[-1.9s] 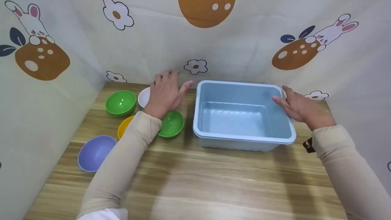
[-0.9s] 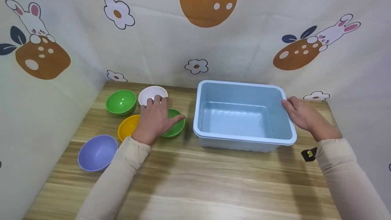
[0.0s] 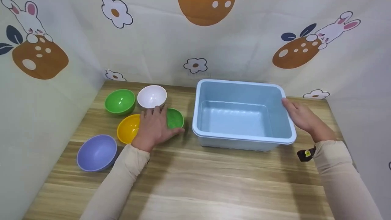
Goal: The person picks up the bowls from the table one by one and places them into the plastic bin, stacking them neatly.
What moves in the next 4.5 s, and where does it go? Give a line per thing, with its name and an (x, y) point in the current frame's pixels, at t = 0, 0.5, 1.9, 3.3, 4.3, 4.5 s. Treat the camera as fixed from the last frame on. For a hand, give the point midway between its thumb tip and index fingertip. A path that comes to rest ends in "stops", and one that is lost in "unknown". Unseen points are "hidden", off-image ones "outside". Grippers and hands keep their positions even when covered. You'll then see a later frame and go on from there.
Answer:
small green bowl: (170, 122) (171, 122) (172, 117) (189, 94) (242, 86) (246, 87)
left hand: (173, 118) (173, 119) (173, 116) (190, 95) (240, 89) (247, 88)

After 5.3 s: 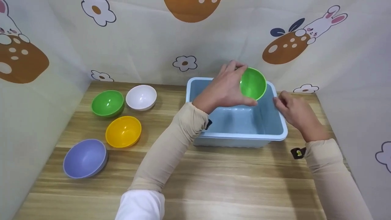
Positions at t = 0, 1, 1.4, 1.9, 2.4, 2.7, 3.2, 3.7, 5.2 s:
small green bowl: (250, 84) (254, 99) (250, 104) (243, 109) (241, 109) (238, 112) (238, 112) (236, 114) (234, 113)
left hand: (250, 86) (255, 100) (250, 106) (244, 112) (242, 112) (240, 115) (240, 116) (236, 117) (249, 95)

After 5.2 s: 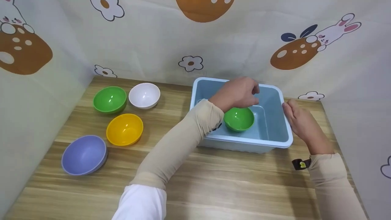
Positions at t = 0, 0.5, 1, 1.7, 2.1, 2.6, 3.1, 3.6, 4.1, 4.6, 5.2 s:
small white bowl: (145, 96) (145, 96) (145, 96) (145, 96) (145, 96) (145, 96) (145, 96) (148, 96) (150, 96) stops
left hand: (255, 100) (252, 83) (222, 64) (177, 60) (165, 71) (155, 81) (153, 91) (152, 96) (152, 98) stops

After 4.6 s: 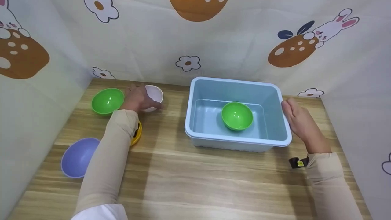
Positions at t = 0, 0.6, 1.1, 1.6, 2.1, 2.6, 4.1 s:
small white bowl: (148, 98) (150, 97) (151, 92) (151, 89) (161, 84) (169, 82) (204, 72)
left hand: (150, 100) (152, 99) (153, 95) (153, 90) (163, 85) (171, 84) (204, 77)

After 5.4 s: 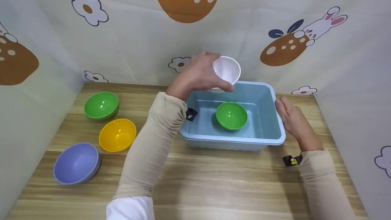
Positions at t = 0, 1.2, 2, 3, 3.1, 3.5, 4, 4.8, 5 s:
small white bowl: (224, 73) (245, 88) (246, 96) (239, 105) (239, 110) (238, 113) (237, 113) (235, 115) (239, 114)
left hand: (225, 74) (247, 90) (248, 99) (241, 111) (241, 113) (239, 119) (238, 118) (232, 115) (235, 114)

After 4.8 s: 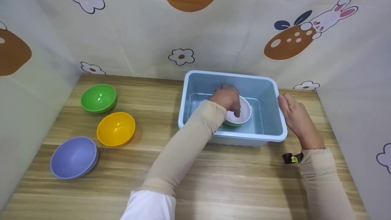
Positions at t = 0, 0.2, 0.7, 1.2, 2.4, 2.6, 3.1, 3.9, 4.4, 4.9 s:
left hand: (233, 110) (237, 109) (237, 106) (238, 104) (243, 71) (239, 69) (215, 63) (163, 70) (137, 84) (132, 95)

